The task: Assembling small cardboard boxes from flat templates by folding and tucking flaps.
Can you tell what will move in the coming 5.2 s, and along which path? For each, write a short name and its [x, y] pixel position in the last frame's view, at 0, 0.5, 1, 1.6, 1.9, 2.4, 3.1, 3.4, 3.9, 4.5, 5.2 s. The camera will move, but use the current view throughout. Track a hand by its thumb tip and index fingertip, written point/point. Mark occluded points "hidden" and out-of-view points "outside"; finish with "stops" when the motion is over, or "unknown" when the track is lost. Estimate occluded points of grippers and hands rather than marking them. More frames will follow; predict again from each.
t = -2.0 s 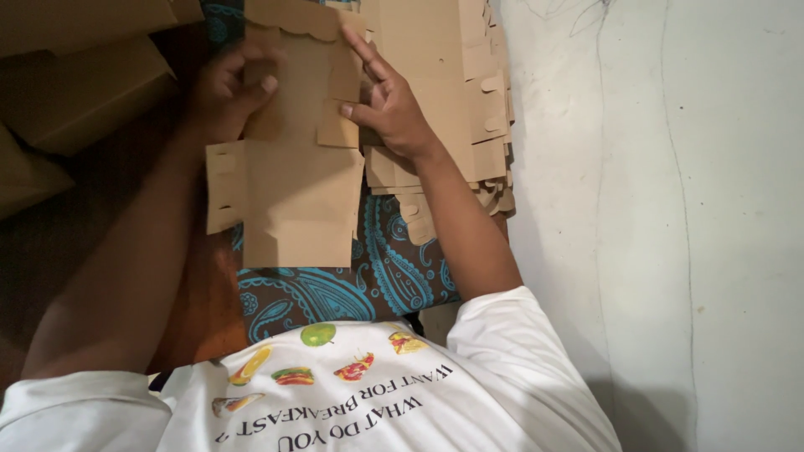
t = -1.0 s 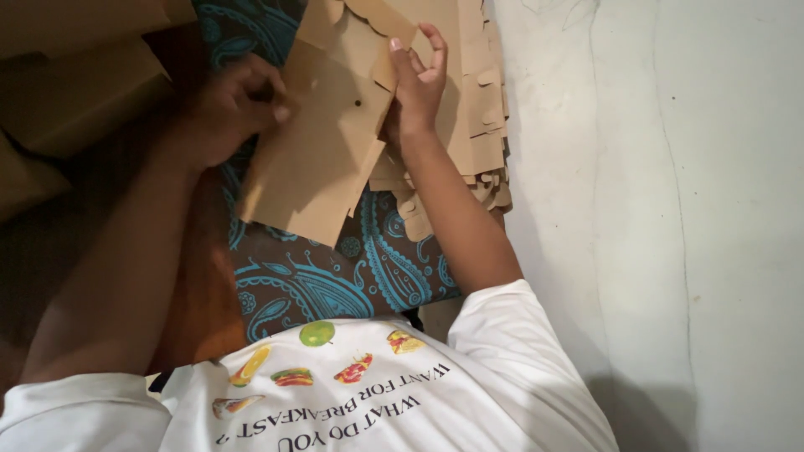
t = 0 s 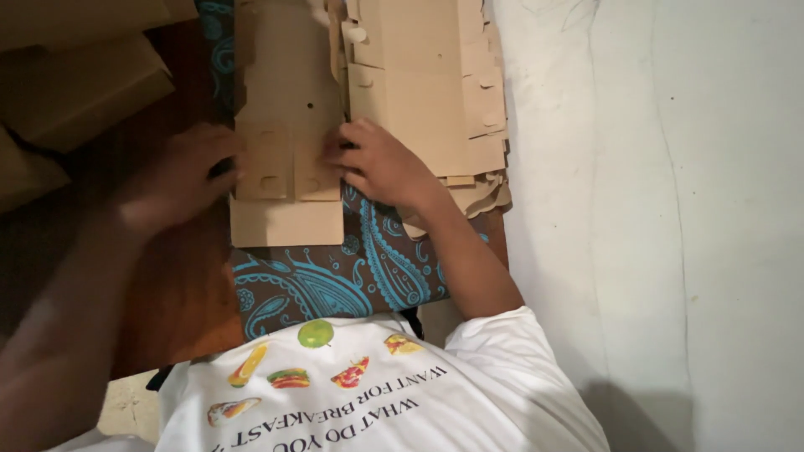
brown cardboard box template: [289, 119] [287, 118] [285, 111] [288, 109] [283, 106] [281, 103] [281, 107] [285, 112] [295, 132] [290, 129] [288, 135]
left hand: [238, 174]/[235, 172] [253, 250]/[251, 205] [258, 219]/[264, 209] [252, 192]/[254, 179] [256, 168]/[232, 141] [255, 175]/[250, 146] [239, 175]/[256, 143] [245, 184]/[265, 151] [258, 183]/[254, 185] [263, 159]/[255, 140] [258, 155]/[250, 127]
right hand: [340, 173]/[330, 158] [337, 212]/[334, 196] [333, 233]/[308, 206] [327, 182]/[317, 166] [333, 180]/[333, 159] [314, 204]/[321, 161] [317, 167]/[317, 154] [327, 168]/[306, 156] [326, 180]/[327, 157] [325, 163]/[333, 115] [317, 145]/[318, 132]

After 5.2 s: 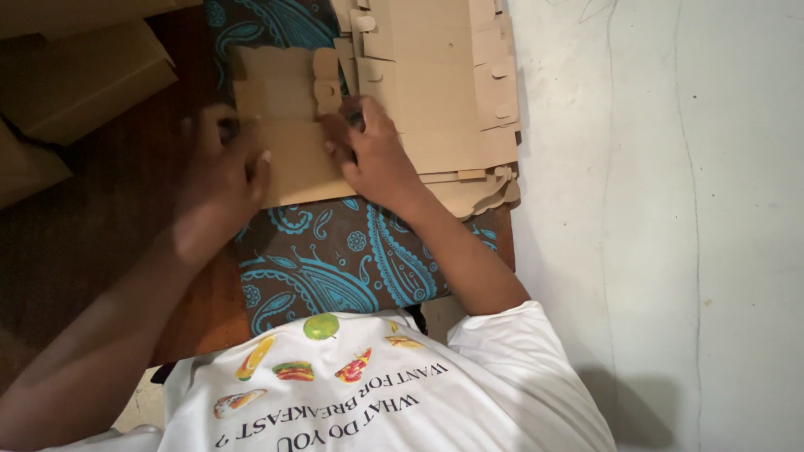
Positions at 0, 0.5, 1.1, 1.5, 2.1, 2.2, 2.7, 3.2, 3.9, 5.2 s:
brown cardboard box template: [297, 129] [303, 122] [309, 125] [309, 126] [308, 125] [309, 125] [306, 125] [297, 142] [295, 142] [318, 211]
left hand: [265, 149]/[257, 120] [266, 111]/[246, 59] [272, 115]/[275, 92] [275, 116]/[274, 96] [277, 113]/[267, 93] [279, 113]/[266, 94] [270, 113]/[253, 88] [286, 120]/[275, 95] [283, 161]/[256, 98] [320, 104]/[325, 70]
right hand: [326, 140]/[328, 126] [367, 98]/[374, 108] [344, 72]/[332, 40] [337, 70]/[337, 70] [340, 68]/[297, 49] [362, 59]/[308, 38] [349, 61]/[307, 51] [308, 144]/[316, 102] [299, 163]/[331, 92] [333, 110]/[333, 76]

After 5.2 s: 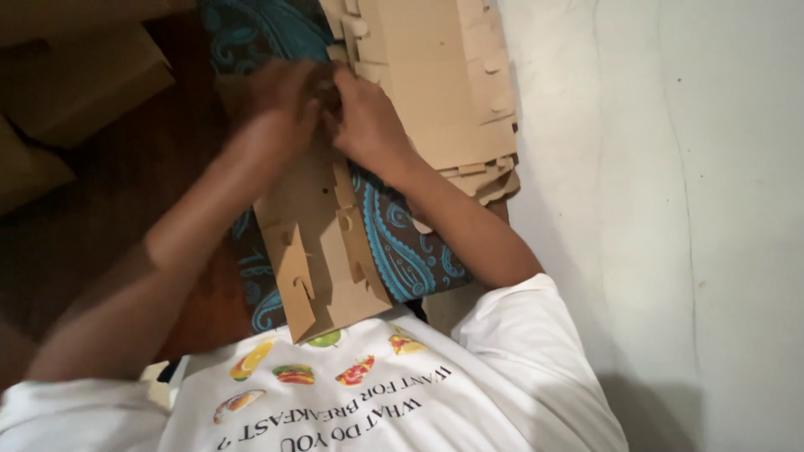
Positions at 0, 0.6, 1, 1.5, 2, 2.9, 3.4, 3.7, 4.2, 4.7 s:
brown cardboard box template: [312, 207] [312, 197] [310, 198] [309, 198] [314, 198] [309, 191] [302, 186] [302, 187] [307, 184] [311, 190]
left hand: [311, 103]/[315, 70] [329, 92]/[329, 82] [325, 85]/[335, 77] [326, 91]/[332, 80] [327, 100]/[328, 82] [267, 106]/[221, 83] [250, 119]/[217, 111] [245, 122]/[232, 117] [215, 108]/[221, 83] [216, 82]/[211, 76]
right hand: [323, 107]/[321, 75] [335, 81]/[338, 67] [342, 81]/[347, 64] [345, 87]/[351, 69] [343, 84]/[341, 75] [321, 100]/[298, 71] [252, 98]/[213, 67] [244, 94]/[204, 75] [242, 87]/[222, 86] [261, 114]/[232, 82]

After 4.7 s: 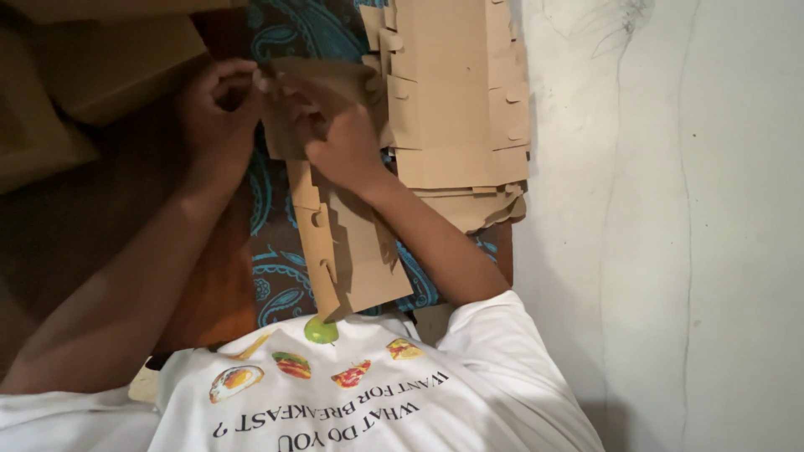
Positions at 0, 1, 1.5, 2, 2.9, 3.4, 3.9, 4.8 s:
left hand: [262, 79]/[257, 72] [265, 82]/[258, 74] [265, 84]/[258, 77] [268, 84]/[259, 79] [263, 83]/[250, 73] [274, 92]/[247, 74] [280, 101]/[256, 91] [263, 97]/[266, 87]
right hand: [302, 116]/[280, 82] [295, 114]/[283, 99] [288, 121]/[281, 107] [297, 129]/[285, 91] [297, 121]/[289, 87] [299, 121]/[289, 92] [292, 119]/[289, 91] [298, 111]/[292, 76]

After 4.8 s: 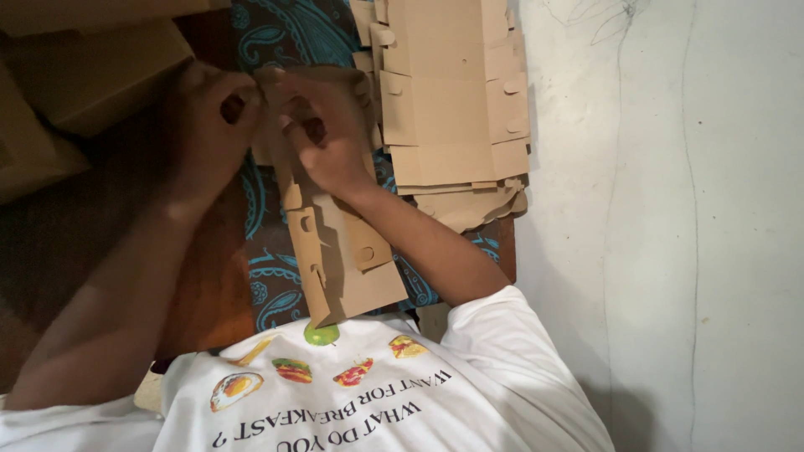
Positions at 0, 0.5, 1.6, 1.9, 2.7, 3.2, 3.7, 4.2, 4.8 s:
left hand: [251, 100]/[253, 90] [250, 88]/[259, 79] [250, 94]/[251, 93] [252, 90]/[255, 87] [260, 87]/[259, 85] [256, 81]/[257, 77] [256, 89]/[257, 81] [257, 90]/[258, 80] [249, 88]/[248, 80]

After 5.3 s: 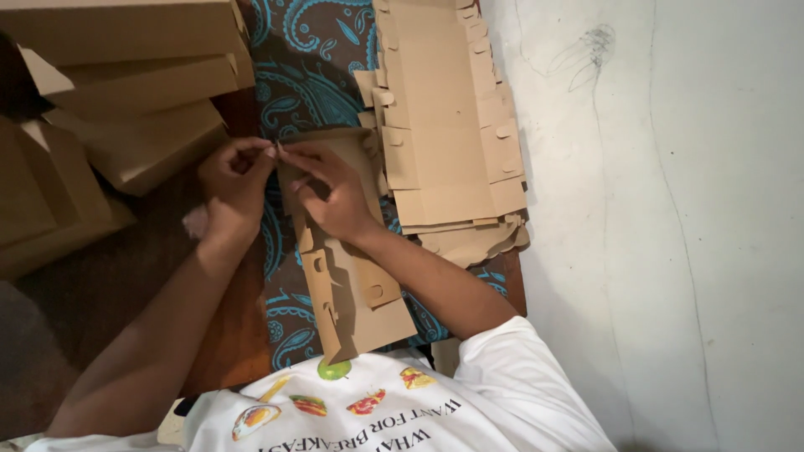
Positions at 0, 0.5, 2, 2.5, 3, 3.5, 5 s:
brown cardboard box template: [339, 247] [341, 248] [341, 247] [341, 247] [342, 248] [343, 249] [321, 155]
left hand: [266, 150]/[267, 145] [273, 151]/[271, 146] [266, 142]/[267, 139] [268, 149]/[263, 139] [271, 152]/[269, 143] [272, 152]/[268, 145] [255, 125]/[260, 134]
right hand: [292, 181]/[281, 151] [298, 177]/[291, 143] [291, 180]/[282, 143] [287, 181]/[278, 144] [287, 181]/[281, 141] [290, 183]/[279, 152] [389, 171]/[389, 151]

